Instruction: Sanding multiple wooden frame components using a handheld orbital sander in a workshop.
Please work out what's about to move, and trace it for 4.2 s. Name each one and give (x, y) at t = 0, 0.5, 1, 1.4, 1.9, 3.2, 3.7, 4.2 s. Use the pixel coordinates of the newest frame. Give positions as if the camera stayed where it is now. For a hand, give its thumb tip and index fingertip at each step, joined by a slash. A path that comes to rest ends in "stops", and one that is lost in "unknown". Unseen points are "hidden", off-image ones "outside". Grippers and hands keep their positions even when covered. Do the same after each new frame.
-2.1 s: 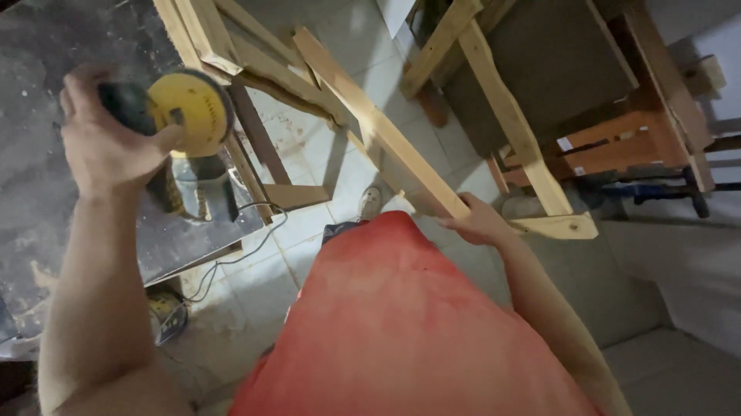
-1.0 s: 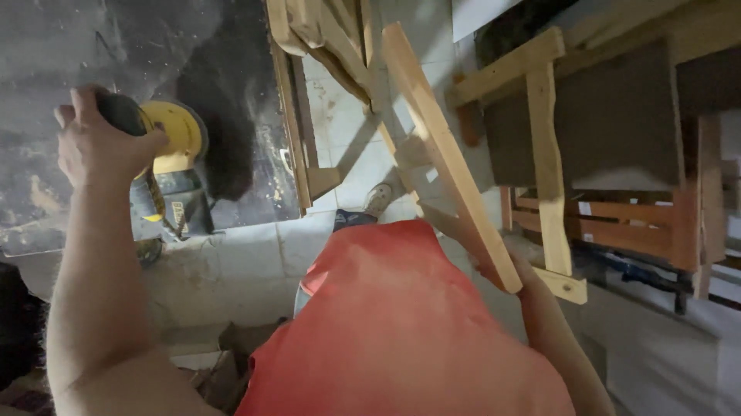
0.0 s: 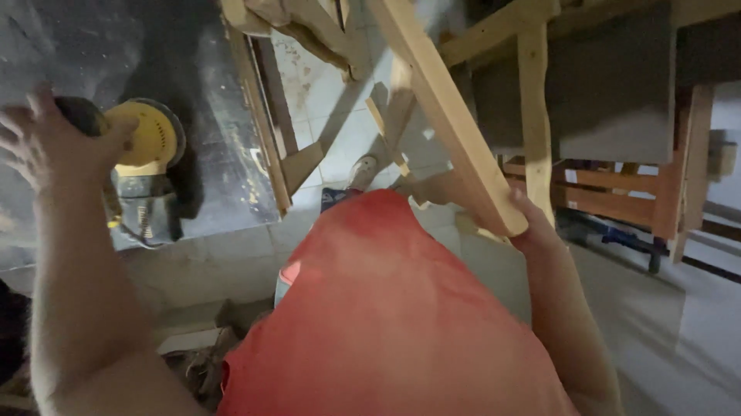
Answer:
yellow and black orbital sander: (134, 148) (117, 153) stops
light wooden frame: (434, 133) (426, 117) (429, 38) outside outside outside stops
light wooden frame with dark-stained end: (534, 116) (534, 116) (534, 116) (534, 116) (534, 116) (529, 131) (517, 143) (520, 129)
left hand: (133, 123)/(47, 88) (475, 112)/(446, 126) (485, 21)/(471, 34) outside outside (346, 243)/(326, 249) (365, 263)/(357, 266) (340, 239)/(329, 236)
right hand: (513, 192)/(483, 191) (503, 231)/(492, 200) (516, 184)/(490, 168) (493, 194)/(488, 199) (481, 172)/(480, 180) (536, 140)/(540, 142) (516, 165)/(511, 168) (518, 172)/(517, 162)

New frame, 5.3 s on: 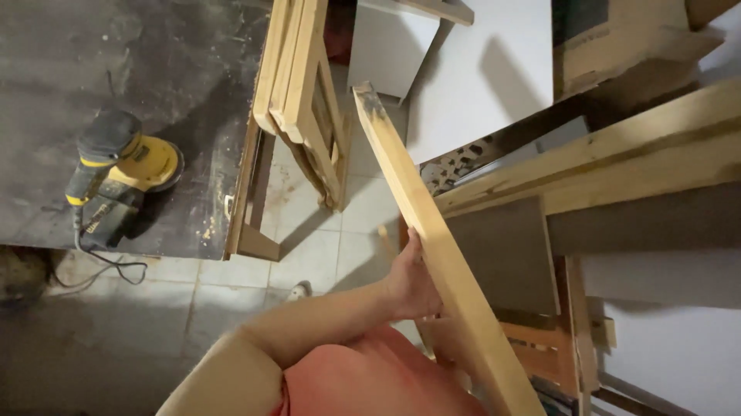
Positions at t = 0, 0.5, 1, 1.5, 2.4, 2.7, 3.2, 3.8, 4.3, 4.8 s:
yellow and black orbital sander: (127, 168) (127, 168) (127, 168) (127, 168) (137, 173) (182, 189) (326, 229) (345, 214) stops
light wooden frame with dark-stained end: (434, 254) (431, 253) (430, 260) (421, 264) (384, 283) (392, 282) (394, 272) (378, 261) (371, 268) (373, 268)
left hand: (411, 227)/(468, 252) (418, 216)/(476, 245) (427, 240)/(472, 265) (447, 298)/(456, 296) (136, 162)/(126, 120) (182, 199)/(175, 151) (336, 238)/(339, 195) (352, 221)/(368, 186) (349, 226)/(366, 192) (343, 227)/(362, 192)
right hand: (446, 410)/(452, 399) outside (519, 356)/(516, 343) (416, 278)/(420, 254) (384, 290)/(384, 295) (395, 300)/(394, 291) (391, 293)/(401, 271) (376, 296)/(388, 272) (366, 295)/(381, 273) (370, 293)/(383, 274)

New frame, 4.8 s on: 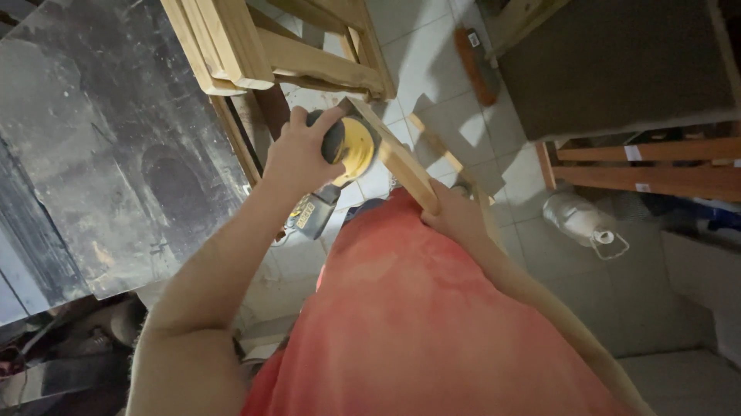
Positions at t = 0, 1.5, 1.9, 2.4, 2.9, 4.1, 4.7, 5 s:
yellow and black orbital sander: (342, 150) (375, 146) (392, 151) (379, 133) (413, 169) (426, 153) (422, 130) (477, 187)
light wooden frame with dark-stained end: (417, 176) (422, 179) (427, 184) (424, 181) (454, 198) (470, 183) (475, 171) (452, 140)
left hand: (340, 170)/(341, 116) (369, 172)/(385, 112) (390, 173)/(409, 121) (374, 154)/(390, 95) (405, 191)/(424, 148) (430, 165)/(440, 113) (414, 155)/(433, 98) (474, 229)/(512, 188)
right hand: (418, 211)/(430, 178) (427, 212)/(434, 180) (432, 213)/(436, 190) (430, 213)/(438, 190) (453, 228)/(471, 209) (484, 209)/(504, 204) (489, 202)/(513, 201) (501, 221)/(521, 200)

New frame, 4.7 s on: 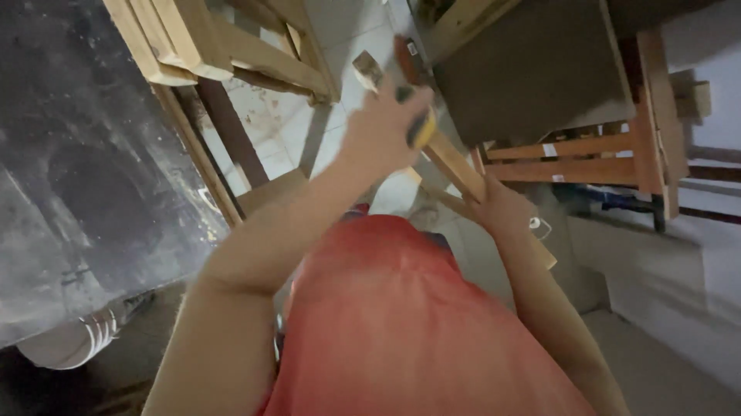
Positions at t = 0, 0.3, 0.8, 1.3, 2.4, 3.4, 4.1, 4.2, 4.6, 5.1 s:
yellow and black orbital sander: (417, 125) (471, 179) (452, 145) (509, 208) (503, 203) (458, 279) (440, 249) (444, 253) (454, 250) (456, 262)
light wooden frame with dark-stained end: (449, 168) (427, 138) (467, 173) (490, 206) (461, 194) (365, 175) (422, 217) (426, 219) (427, 217) (383, 164)
left hand: (410, 149)/(428, 94) (469, 218)/(504, 178) (453, 148)/(476, 89) (514, 218)/(545, 162) (511, 209)/(538, 157) (454, 287)/(483, 254) (450, 255)/(475, 213) (455, 258)/(478, 216) (463, 265)/(475, 215) (452, 284)/(474, 242)
right hand: (465, 196)/(484, 193) (476, 212)/(490, 192) (511, 246)/(522, 231) (513, 250)/(520, 234) (486, 247)/(497, 235) (398, 255)/(410, 238) (409, 259)/(425, 237) (412, 259)/(427, 240) (416, 253)/(432, 233) (422, 248)/(431, 237)

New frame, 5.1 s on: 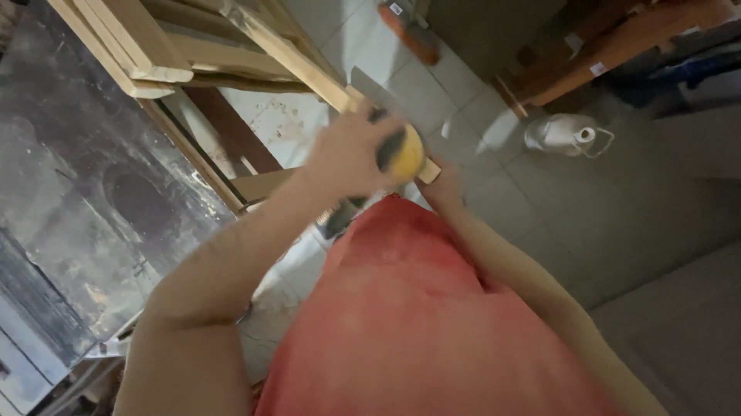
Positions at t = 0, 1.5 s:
yellow and black orbital sander: (391, 153) (376, 134)
light wooden frame with dark-stained end: (342, 102) (328, 86)
left hand: (395, 178)/(405, 124) (381, 150)/(392, 86)

